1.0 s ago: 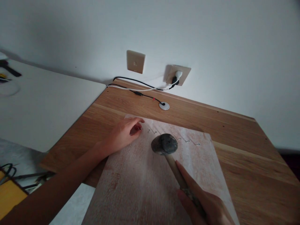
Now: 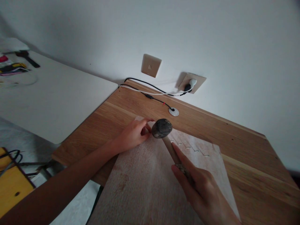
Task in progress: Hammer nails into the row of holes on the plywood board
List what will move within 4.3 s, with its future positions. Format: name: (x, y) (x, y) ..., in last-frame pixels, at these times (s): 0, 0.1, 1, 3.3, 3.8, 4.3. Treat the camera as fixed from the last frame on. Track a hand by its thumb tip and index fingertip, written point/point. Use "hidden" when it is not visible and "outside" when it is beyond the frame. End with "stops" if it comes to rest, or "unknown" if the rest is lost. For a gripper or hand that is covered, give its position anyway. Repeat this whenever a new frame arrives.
rubber mallet with wooden handle: (172, 151) (177, 151) (175, 152) (195, 173) stops
pale plywood board with nails: (166, 181) (166, 181) (166, 181) (166, 181) (166, 181) (169, 172)
left hand: (149, 133)/(156, 122) (149, 133)/(156, 123) (148, 133)/(155, 124) (146, 123)/(147, 121) (127, 134)/(125, 127) (121, 150)/(127, 141)

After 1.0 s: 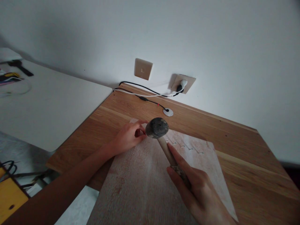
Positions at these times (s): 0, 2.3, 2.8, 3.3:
rubber mallet with wooden handle: (167, 152) (189, 171) stops
pale plywood board with nails: (163, 181) (163, 181) (163, 181) (165, 173)
left hand: (143, 135)/(149, 125) (140, 125)/(141, 123) (122, 137)/(120, 130) (115, 154)/(122, 145)

